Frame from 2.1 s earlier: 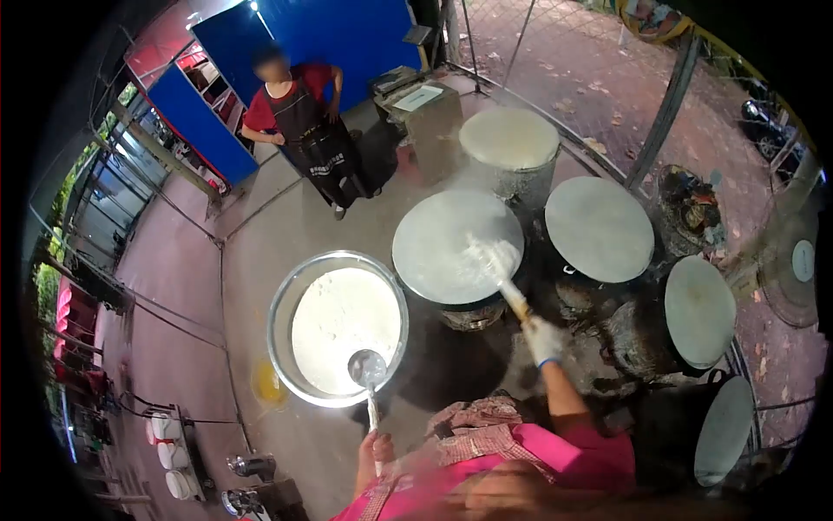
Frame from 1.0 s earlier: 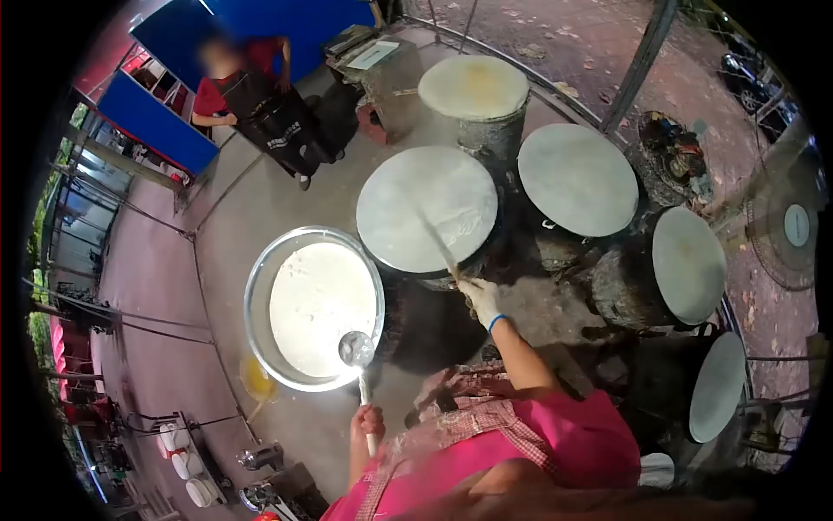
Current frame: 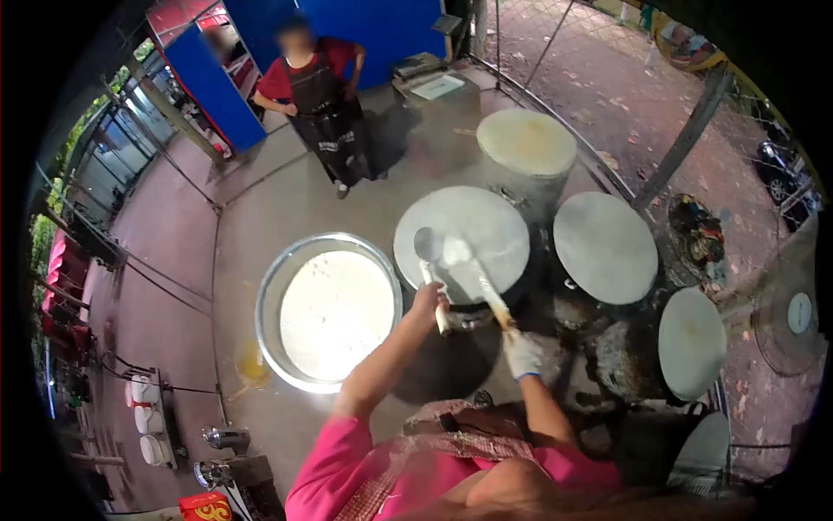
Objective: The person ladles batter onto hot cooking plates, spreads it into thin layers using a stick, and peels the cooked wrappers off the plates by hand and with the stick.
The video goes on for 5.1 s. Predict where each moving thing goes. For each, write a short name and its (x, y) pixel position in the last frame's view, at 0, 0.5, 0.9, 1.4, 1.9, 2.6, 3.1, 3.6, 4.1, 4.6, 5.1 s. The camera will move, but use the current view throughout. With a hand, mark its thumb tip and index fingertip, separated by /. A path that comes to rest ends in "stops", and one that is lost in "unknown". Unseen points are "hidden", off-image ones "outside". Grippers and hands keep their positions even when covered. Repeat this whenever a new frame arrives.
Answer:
metal ladle with white handle: (429, 271) (403, 316) (447, 372) (584, 383) (580, 378) (500, 379) (460, 363) (470, 349) (415, 350) (344, 370) (238, 328)
long flat wooden spreading stick: (488, 289) (483, 298) (618, 342) (661, 427) (652, 367) (701, 244) (616, 92) (582, 147) (460, 140) (364, 332) (320, 302)
thin round cooked wrapper: (691, 343) (691, 343) (691, 343) (692, 342) (689, 342) (712, 282) (554, 123) (529, 141) stops
left hand: (437, 282)/(433, 285) (391, 339)/(385, 356) (429, 385)/(420, 399) (566, 394)/(579, 397) (564, 390)/(557, 400) (485, 397)/(485, 406) (461, 386)/(461, 396) (478, 347)/(488, 352) (428, 374)/(437, 371) (352, 382)/(351, 381) (243, 342)/(244, 352)
right hand: (510, 336)/(515, 329) (496, 350)/(507, 345) (602, 385)/(607, 390) (636, 480)/(642, 483) (683, 404)/(690, 392) (746, 274)/(746, 268) (609, 110)/(612, 112) (563, 153)/(565, 153) (514, 163)/(513, 159) (399, 328)/(413, 319) (388, 329)/(398, 316)

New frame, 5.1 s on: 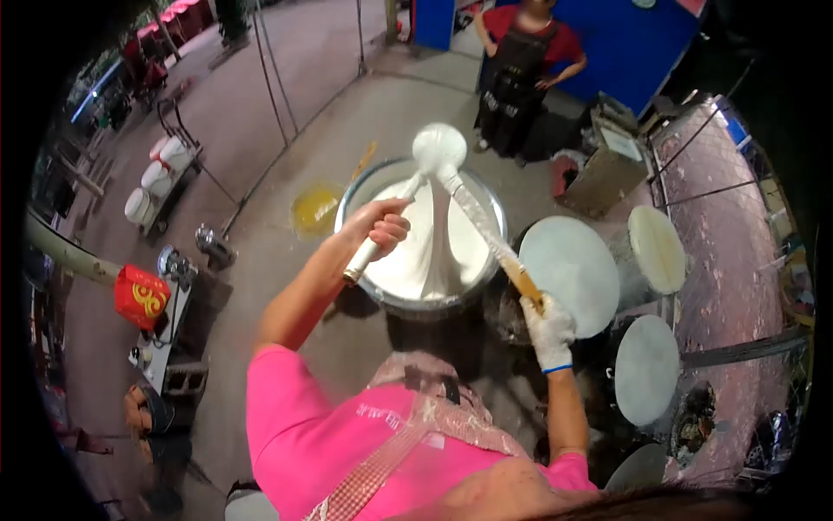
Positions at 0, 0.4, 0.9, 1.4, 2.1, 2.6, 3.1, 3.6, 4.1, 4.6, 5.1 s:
metal ladle with white handle: (413, 186) (400, 12) (536, 256) (629, 484) (663, 484) (644, 448) (640, 443) (652, 448) hidden hidden hidden
long flat wooden spreading stick: (488, 232) (557, 104) (553, 319) (580, 520) (636, 516) outside (653, 488) (648, 511) (651, 490) (637, 483) (625, 492)
left hand: (403, 201)/(397, 211) (393, 72)/(394, 55) (502, 290)/(504, 270) (621, 480)/(620, 484) (650, 477)/(666, 478) (625, 443)/(642, 441) (620, 444)/(634, 434) (630, 462)/(640, 451) unknown
right hand: (528, 301)/(539, 298) (584, 232)/(584, 229) (544, 395)/(543, 395) outside outside (617, 519)/(615, 518) (619, 512)/(619, 509) outside outside/(622, 520) outside outside

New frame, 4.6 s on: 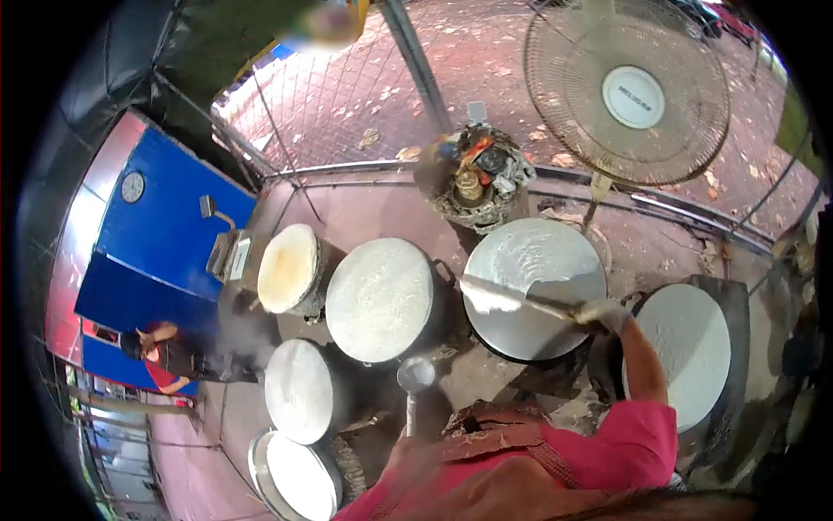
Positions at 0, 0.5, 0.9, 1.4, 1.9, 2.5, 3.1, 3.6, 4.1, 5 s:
metal ladle with white handle: hidden hidden hidden (365, 438) (353, 448) (395, 429) (413, 427) (387, 419) (419, 371) (443, 437)
long flat wooden spreading stick: (517, 296) (528, 315) (520, 315) (473, 358) (492, 367) (572, 322) (541, 324) (566, 327) (561, 313) (513, 422)
right hand: (580, 313)/(581, 315) (593, 311)/(593, 313) (586, 316)/(587, 315) (492, 411)/(497, 405) (502, 409)/(511, 402) (567, 373)/(571, 367) (555, 349)/(561, 342) (572, 378)/(574, 372) (583, 377)/(589, 378) (505, 486)/(519, 485)

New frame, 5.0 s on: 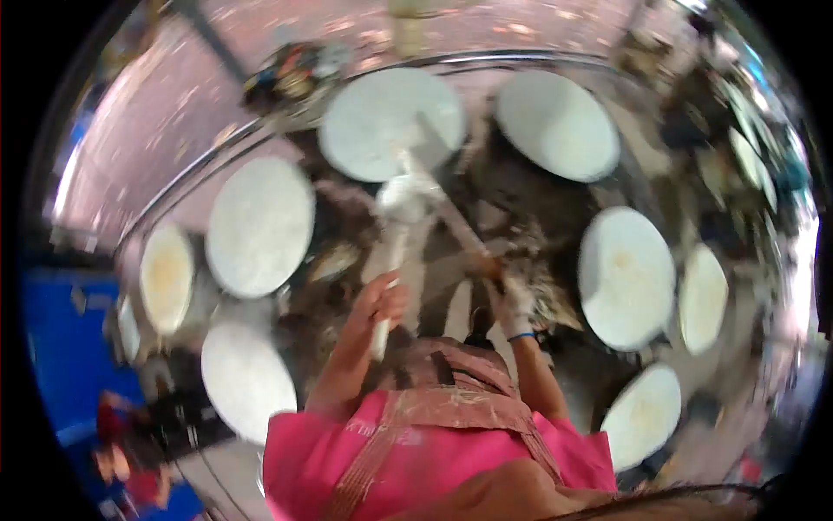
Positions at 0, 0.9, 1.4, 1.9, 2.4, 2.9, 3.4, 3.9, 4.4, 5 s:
metal ladle with white handle: (396, 250) (510, 362) (448, 357) (500, 356) (521, 358) (513, 363) (453, 360) (485, 366) (515, 380) (455, 407)
long flat wooden spreading stick: (449, 215) (584, 374) (579, 312) (781, 291) (737, 344) (655, 346) (719, 378) (793, 355) (724, 350) (519, 353)
thin round cooked wrapper: (626, 277) (626, 277) (629, 275) (725, 261) (702, 301) (715, 322) (715, 322) hidden hidden hidden
thin round cooked wrapper: (642, 415) (642, 415) (642, 415) (642, 415) (642, 415) (642, 415) (665, 435) (731, 324) (698, 297) (702, 293)
left hand: (392, 273)/(380, 296) (496, 370)/(511, 372) (438, 368)/(442, 373) (490, 370)/(498, 375) (512, 373)/(523, 368) (497, 369)/(501, 379) (436, 368)/(450, 369) (476, 373)/(485, 372) (505, 395)/(517, 392) (456, 435)/(460, 424)
right hand: (494, 284)/(504, 273) (585, 433)/(595, 429) (634, 336)/(638, 329) (756, 311)/(752, 312) (707, 348)/(703, 350) (637, 399)/(645, 401) (696, 436)/(701, 431) (764, 369)/(760, 373) (699, 343)/(694, 346) (564, 370)/(566, 367)

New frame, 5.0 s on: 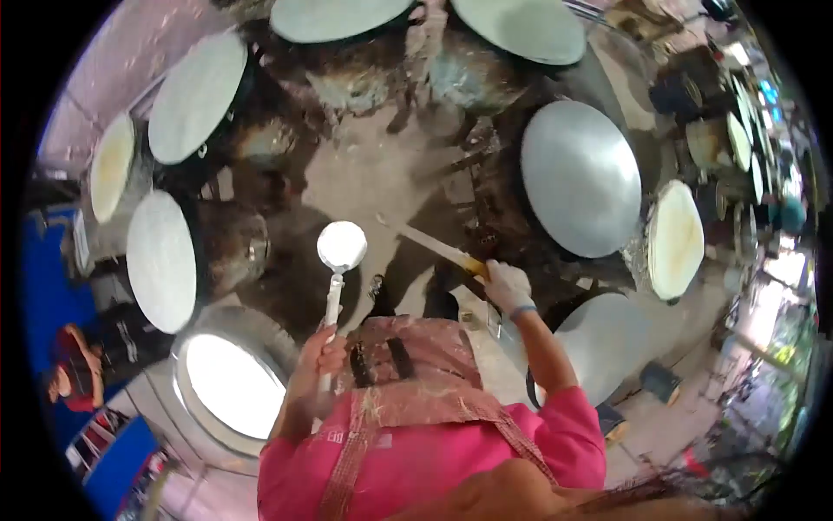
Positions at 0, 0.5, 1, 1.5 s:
metal ladle with white handle: (335, 293) (317, 341) stops
long flat wooden spreading stick: (436, 246) (447, 215) (450, 220) (467, 322)
left hand: (332, 330)/(341, 318) (318, 370)/(317, 385) stops
right hand: (493, 276)/(496, 273) (483, 233)/(482, 212) (484, 243)/(485, 240) (482, 347)/(484, 347)

